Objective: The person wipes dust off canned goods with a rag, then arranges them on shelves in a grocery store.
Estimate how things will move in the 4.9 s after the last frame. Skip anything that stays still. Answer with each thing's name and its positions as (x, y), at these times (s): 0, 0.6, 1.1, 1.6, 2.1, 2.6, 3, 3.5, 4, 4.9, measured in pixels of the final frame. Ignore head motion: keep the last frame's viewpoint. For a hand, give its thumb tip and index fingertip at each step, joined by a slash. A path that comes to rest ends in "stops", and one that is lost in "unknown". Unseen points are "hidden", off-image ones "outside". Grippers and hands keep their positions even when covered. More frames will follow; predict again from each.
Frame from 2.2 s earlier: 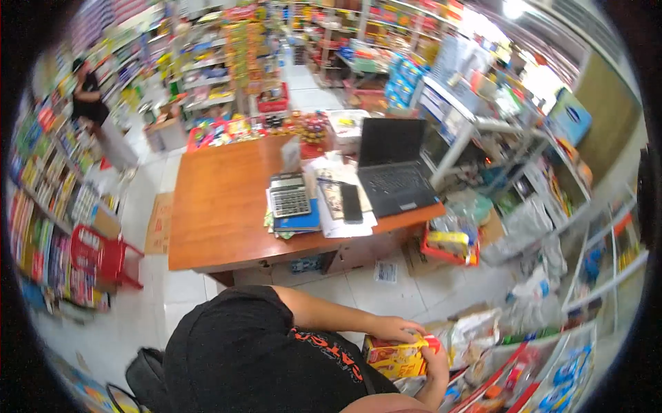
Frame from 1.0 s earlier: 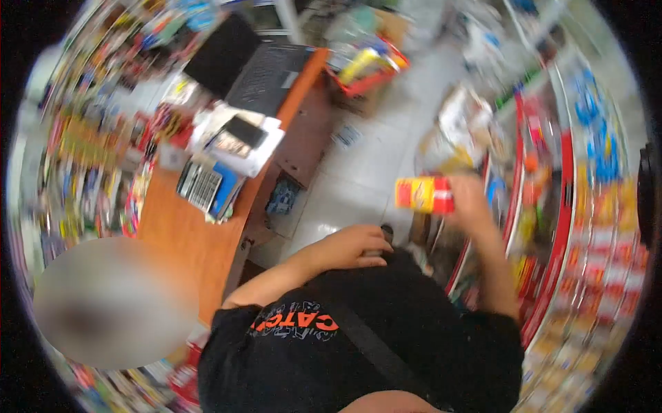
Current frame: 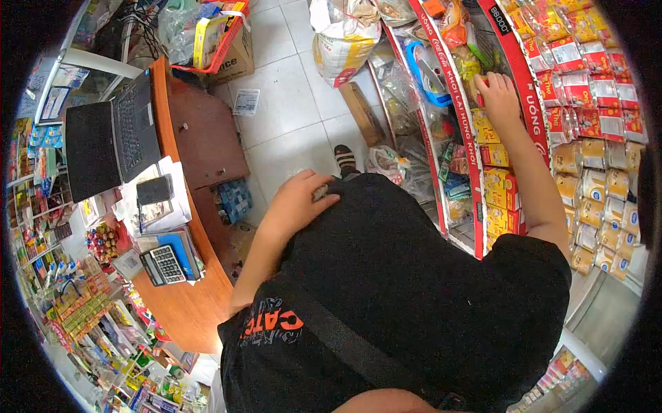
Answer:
grey rag: (321, 191) (309, 188) (272, 200) (343, 165) (412, 133) (421, 189) (393, 210) (338, 227) (292, 241) (288, 270)
gold condensed milk can: hidden hidden hidden hidden hidden hidden (564, 242) (564, 242) (563, 249) (578, 266)
left hand: (334, 198)/(329, 181) (326, 193)/(319, 175) (287, 200)/(278, 185) unknown

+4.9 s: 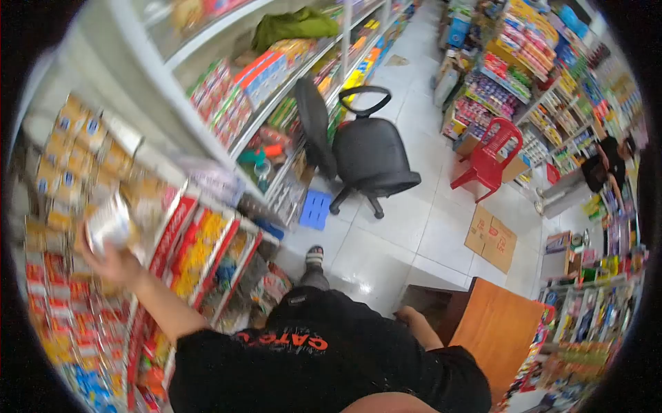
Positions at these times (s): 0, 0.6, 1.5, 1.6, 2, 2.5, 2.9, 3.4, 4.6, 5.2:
grey rag: (401, 318) (367, 204) (459, 346) (458, 361) (472, 404) outside (483, 403) outside outside (337, 412)
gold condensed milk can: (110, 224) (352, 185) (445, 326) (453, 339) (445, 400) (465, 404) (471, 383) (476, 405) (326, 412) outside
left hand: (107, 232)/(85, 220) (359, 176)/(366, 156) (445, 342)/(463, 319) (453, 364)/(469, 338) outside/(470, 400) (483, 412)/outside (475, 393)/(475, 398) outside outside outside
right hand: (391, 318)/(394, 311) (367, 176)/(361, 171) (457, 339)/(463, 331) (453, 353)/(468, 354) outside/(463, 405) outside (475, 396)/(487, 402) (481, 412)/outside outside outside

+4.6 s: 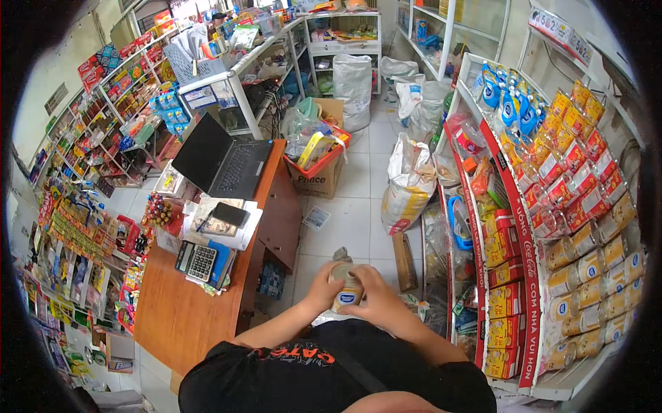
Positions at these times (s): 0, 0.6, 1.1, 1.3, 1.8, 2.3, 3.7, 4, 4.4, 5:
grey rag: (341, 262) (336, 293) (350, 277) (353, 276) (335, 275) (326, 275) hidden (333, 287) (360, 274) (378, 294)
gold condensed milk can: (346, 289) (357, 279) (502, 323) (561, 347) (567, 336) hidden hidden hidden hidden hidden
gold condensed milk can: (563, 281) (563, 281) (563, 281) (563, 281) (563, 281) (568, 304) (345, 288) (308, 260) (328, 275) (366, 304)
left hand: (342, 282)/(344, 264) (340, 264)/(351, 265) (354, 263)/(359, 252) (355, 262)/(361, 248) (335, 261)/(342, 251) (325, 264)/(327, 253) (347, 313)/(351, 269) (294, 280)/(320, 257) (334, 295)/(333, 268) (373, 328)/(363, 295)
right hand: (346, 307)/(355, 269) (351, 297)/(372, 270) (484, 324)/(512, 326) (551, 340)/(574, 352) (557, 333)/(577, 329) (571, 301)/(585, 288) (334, 310)/(344, 272) (322, 295)/(333, 265) (361, 289)/(366, 272) (382, 306)/(381, 290)

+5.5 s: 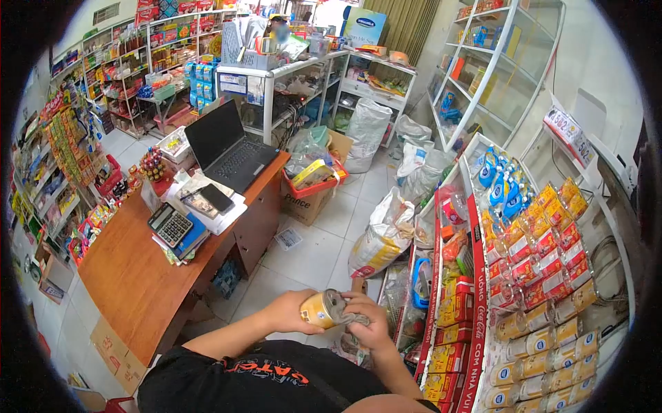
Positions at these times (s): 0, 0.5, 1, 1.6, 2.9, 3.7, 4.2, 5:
grey rag: (352, 315) (338, 286) (333, 301) (317, 302) (318, 293) (336, 313) (293, 303) (299, 304)
gold condensed milk can: (322, 309) (324, 314) (320, 315) (342, 309) (343, 314) (367, 319) (518, 341) (518, 349)
left hand: (322, 333)/(321, 301) (311, 332)/(332, 298) (319, 331)/(325, 294) (327, 315)/(322, 292) (329, 321)/(324, 302) (331, 326)/(334, 324) (293, 306)/(294, 303) (298, 307)/(300, 304)
right hand: (351, 324)/(346, 311) (338, 312)/(341, 286) (326, 328)/(334, 292) (332, 309)/(354, 290) (347, 325)/(353, 291) (362, 335)/(392, 299) (513, 338)/(540, 323) (513, 347)/(525, 337)

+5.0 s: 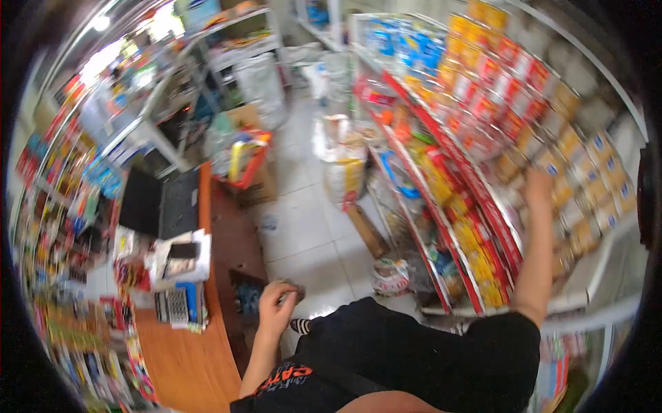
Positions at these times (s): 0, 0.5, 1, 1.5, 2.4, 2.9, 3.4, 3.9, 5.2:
grey rag: (292, 291) (290, 288) (274, 295) (268, 294) (276, 299) (305, 248) (299, 270) (276, 268) (240, 317)
gold condensed milk can: (564, 101) (564, 101) (563, 99) (572, 90) (235, 294) (235, 289) (303, 308) (290, 302) (240, 301)
left hand: (294, 294)/(293, 291) (293, 292)/(292, 289) (284, 298)/(281, 295) (270, 292)/(270, 290) (263, 313)/(228, 287) (262, 310)/(225, 279) (311, 325)/(293, 291) (287, 326)/(277, 285) (237, 298)/(247, 298)
right hand: (524, 187)/(530, 171) (554, 131)/(565, 115) (563, 96)/(572, 92) (569, 88)/(588, 91) (277, 313)/(261, 279) (321, 260)/(311, 245) (316, 271)/(308, 266) (297, 270)/(281, 261) (242, 314)/(234, 284)

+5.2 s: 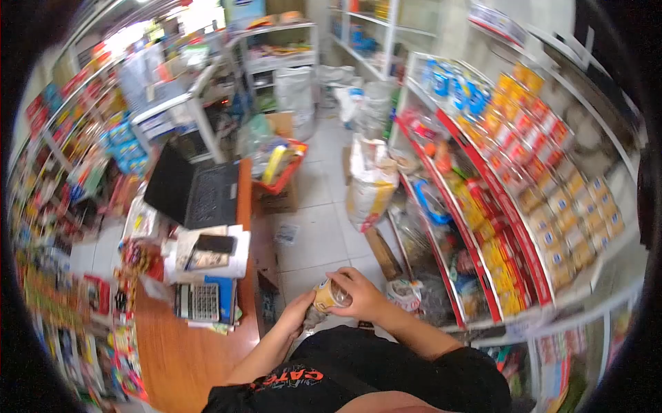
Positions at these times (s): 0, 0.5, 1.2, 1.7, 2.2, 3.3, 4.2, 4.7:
grey rag: (313, 315) (336, 294) (398, 266) (397, 269) (406, 265) (399, 267) (403, 269) (368, 276)
gold condensed milk can: (331, 295) (506, 247) (582, 151) (574, 151) (575, 151) (575, 151) hidden hidden
gold condensed milk can: (598, 188) (598, 188) (598, 188) (598, 188) (598, 188) (588, 170) (587, 190) (585, 202)
left hand: (315, 295)/(322, 295) (331, 293)/(327, 284) (390, 268)/(385, 260) (391, 272)/(384, 264) (399, 265)/(394, 256) (391, 265)/(387, 258) (396, 264)/(395, 258) (361, 274)/(360, 266)
right hand: (332, 309)/(332, 276) (502, 255)/(515, 228) (580, 145)/(594, 139) (572, 143)/(581, 141) (577, 148)/(588, 138) (587, 164)/(601, 159) (586, 206)/(593, 205) (563, 268)/(577, 259)

